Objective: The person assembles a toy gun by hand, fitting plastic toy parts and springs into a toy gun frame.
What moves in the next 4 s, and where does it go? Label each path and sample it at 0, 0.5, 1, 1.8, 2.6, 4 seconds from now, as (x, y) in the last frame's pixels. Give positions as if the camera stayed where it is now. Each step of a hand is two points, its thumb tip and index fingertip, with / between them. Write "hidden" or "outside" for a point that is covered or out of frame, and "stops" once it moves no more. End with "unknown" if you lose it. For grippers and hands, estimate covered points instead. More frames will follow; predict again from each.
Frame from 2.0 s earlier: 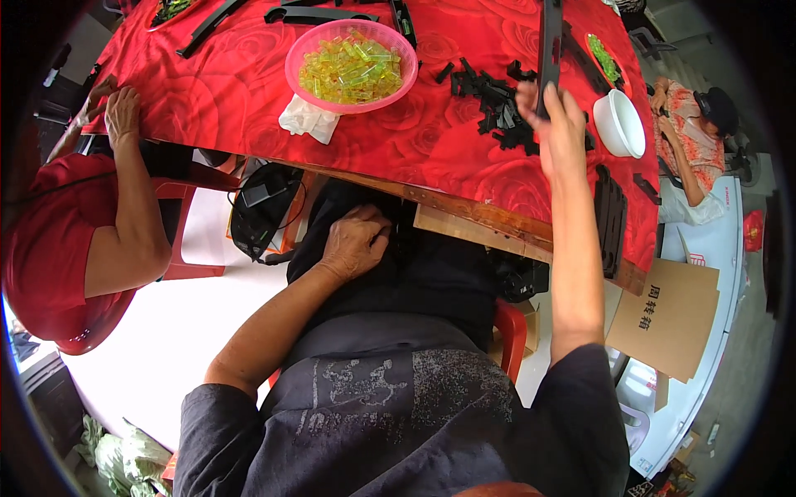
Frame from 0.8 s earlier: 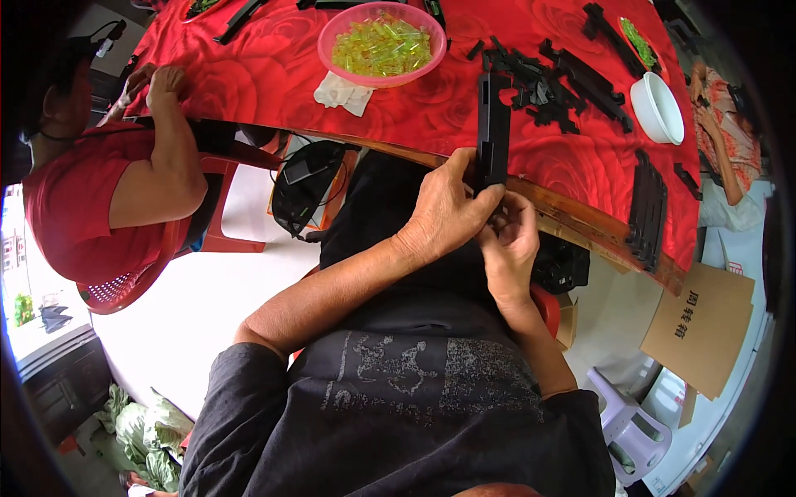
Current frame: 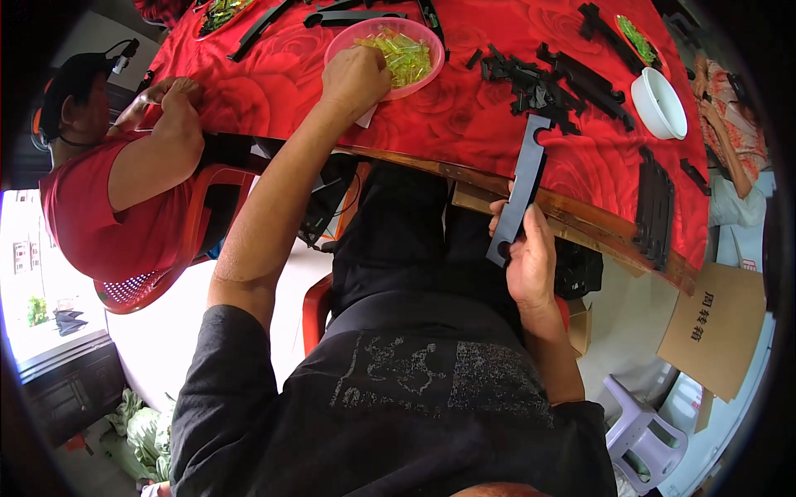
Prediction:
long black plastic frame: (520, 189) (505, 190) (501, 192) (513, 187) (511, 184) (511, 202)
small yellow translucent tube: hidden (483, 136) (500, 199) (504, 183) hidden hidden
left hand: (385, 71)/(377, 66) (475, 136)/(472, 126) (487, 193)/(498, 184) (498, 189)/(511, 172) (504, 181)/(495, 167) (487, 223)/(509, 206)
right hand: (530, 207)/(510, 193) (497, 211)/(501, 186) (494, 219)/(506, 180) (500, 217)/(516, 177) (500, 217)/(513, 177) (505, 230)/(511, 193)

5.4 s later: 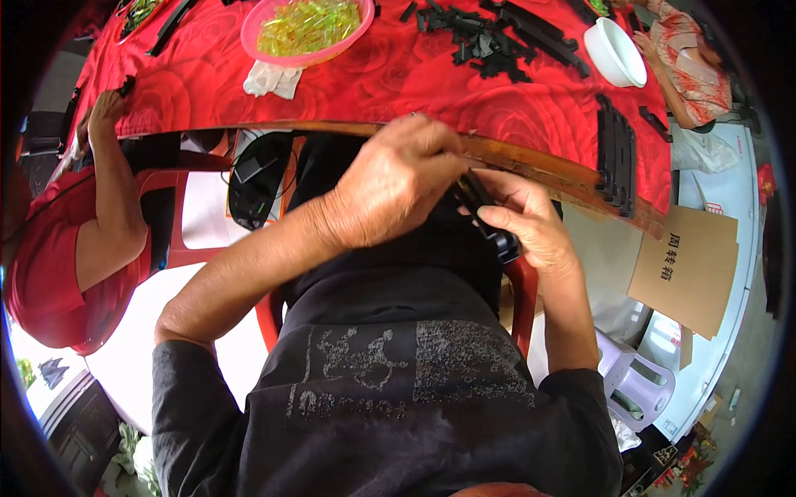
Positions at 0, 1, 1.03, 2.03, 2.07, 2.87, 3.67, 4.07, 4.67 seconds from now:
long black plastic frame: (470, 194) (462, 214) (462, 215) (470, 226) (469, 228) (464, 215) (480, 152) (459, 155) (474, 179)
small yellow translucent tube: (465, 194) (464, 218) (464, 218) hidden hidden (468, 218) (476, 141) hidden hidden
left hand: (446, 181)/(460, 168) (441, 211)/(451, 195) (440, 213)/(450, 198) (449, 233)/(453, 218) (448, 233)/(453, 219) (435, 211)/(447, 197) (480, 201)/(471, 148) (457, 190)/(456, 137) (454, 221)/(475, 177)
right hand: (480, 213)/(465, 177) (488, 227)/(470, 191) (487, 228)/(469, 192) (480, 242)/(466, 198) (481, 244)/(466, 200) (491, 234)/(478, 189) (486, 175)/(484, 140) (483, 170)/(469, 148) (530, 144)/(497, 133)

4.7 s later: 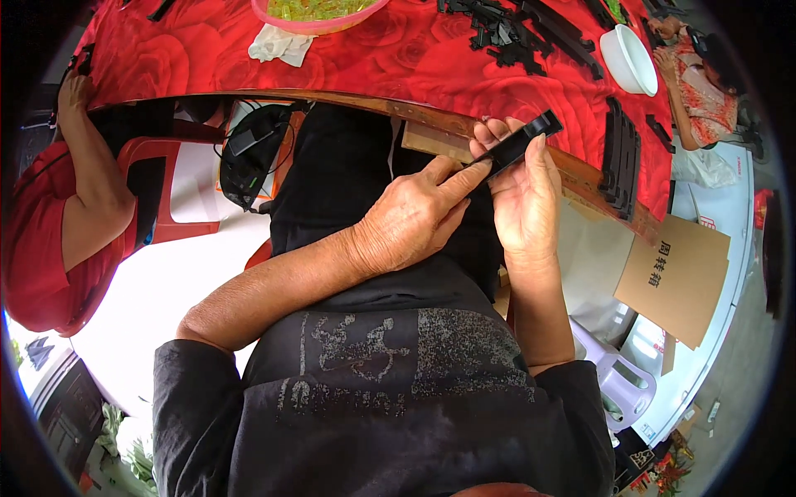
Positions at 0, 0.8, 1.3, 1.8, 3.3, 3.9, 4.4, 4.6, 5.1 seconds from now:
long black plastic frame: (485, 165) (484, 168) (485, 176) (497, 175) (490, 181) (475, 187) (492, 184) (502, 187) (501, 190)
small yellow translucent tube: hidden hidden hidden hidden hidden hidden (488, 180) (504, 178) (505, 182)
left hand: (460, 206)/(487, 163) (460, 213)/(487, 167) (458, 214)/(483, 174) (465, 215)/(494, 167) (481, 183)/(475, 200) (474, 186)/(475, 214) (480, 208)/(485, 168) (477, 235)/(500, 183) (470, 240)/(499, 182)
right hand: (546, 136)/(513, 122) (540, 134)/(508, 128) (537, 144)/(509, 137) (550, 142)/(518, 132) (541, 154)/(519, 134) (520, 156)/(493, 141) (556, 152)/(524, 136) (568, 155)/(529, 136) (563, 158)/(523, 140)

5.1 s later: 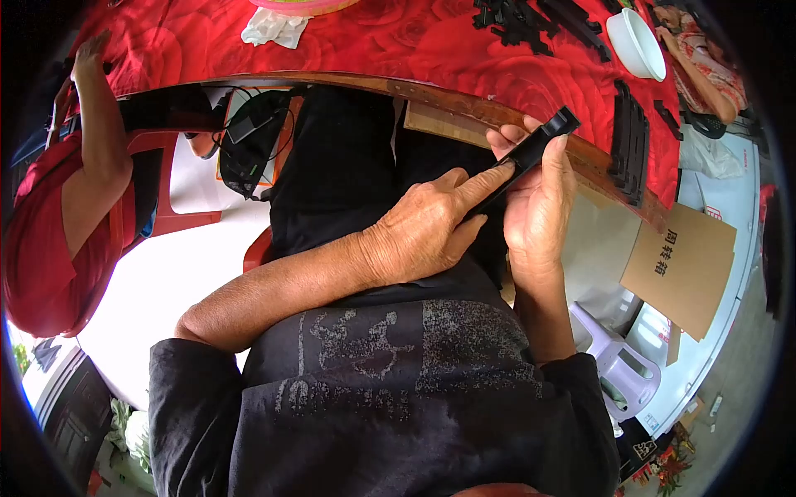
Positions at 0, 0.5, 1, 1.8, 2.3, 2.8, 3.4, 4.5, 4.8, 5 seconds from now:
long black plastic frame: (507, 171) (511, 174) (509, 176) (513, 170) (521, 175) (522, 173) (526, 175) (505, 166) stops
small yellow translucent tube: (511, 163) (512, 167) (512, 170) (517, 164) (523, 167) (523, 166) (529, 169) (506, 159) stops
left hand: (476, 224)/(505, 163) (471, 229)/(503, 168) (474, 223)/(500, 177) (480, 222)/(502, 179) (487, 206)/(490, 173) (488, 224)/(512, 180) (493, 223)/(523, 179) (475, 23)/(465, 15) (456, 27)/(450, 24) (461, 32)/(455, 27)
right hand: (572, 139)/(529, 120) (570, 144)/(532, 132) (575, 143)/(540, 131) (582, 153)/(539, 125) (594, 156)/(550, 126) (590, 157)/(547, 130) (585, 161)/(546, 138) (536, 153)/(514, 130) (532, 152)/(511, 129) (530, 152)/(508, 129)

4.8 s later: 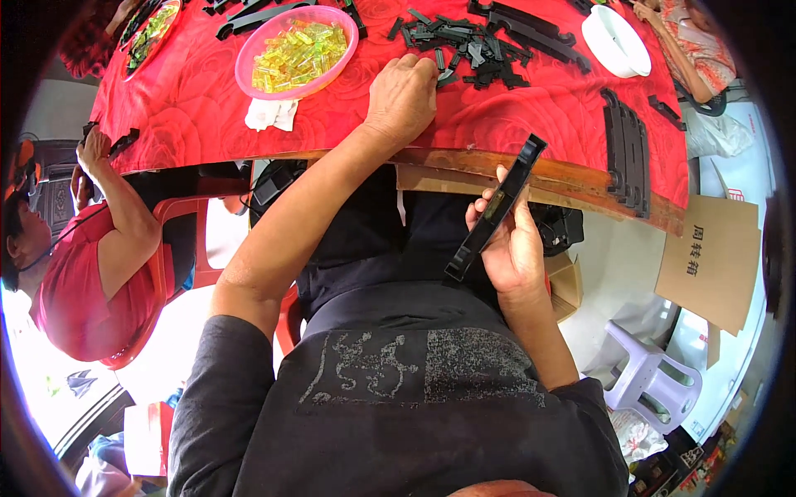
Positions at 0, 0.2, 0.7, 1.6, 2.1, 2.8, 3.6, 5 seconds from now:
left hand: (432, 78)/(427, 77) (438, 83)/(431, 79) (436, 101)/(426, 97) (470, 207)/(466, 205) (477, 219)/(472, 219) (466, 221)/(465, 211) (477, 213)/(472, 206) (481, 221)/(475, 207)
right hand: (522, 190)/(500, 170) (520, 190)/(497, 171) (520, 192)/(495, 175) (521, 188)/(500, 168) (524, 192)/(505, 180) (523, 192)/(503, 176) (523, 196)/(504, 175) (496, 212)/(498, 182)

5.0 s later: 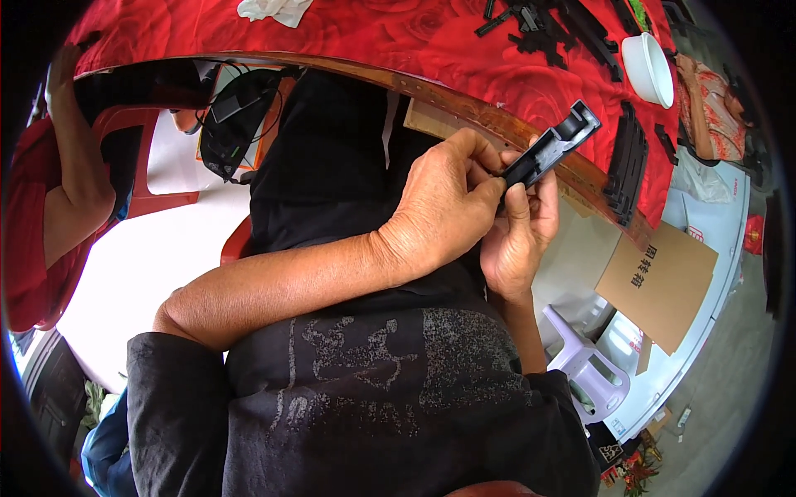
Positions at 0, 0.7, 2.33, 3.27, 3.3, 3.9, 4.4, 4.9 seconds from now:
left hand: (494, 186)/(490, 170) (497, 188)/(491, 163) (484, 199)/(515, 166) (478, 208)/(515, 164) (478, 208)/(516, 164) (484, 196)/(513, 155) (487, 199)/(512, 164) (479, 207)/(507, 177)

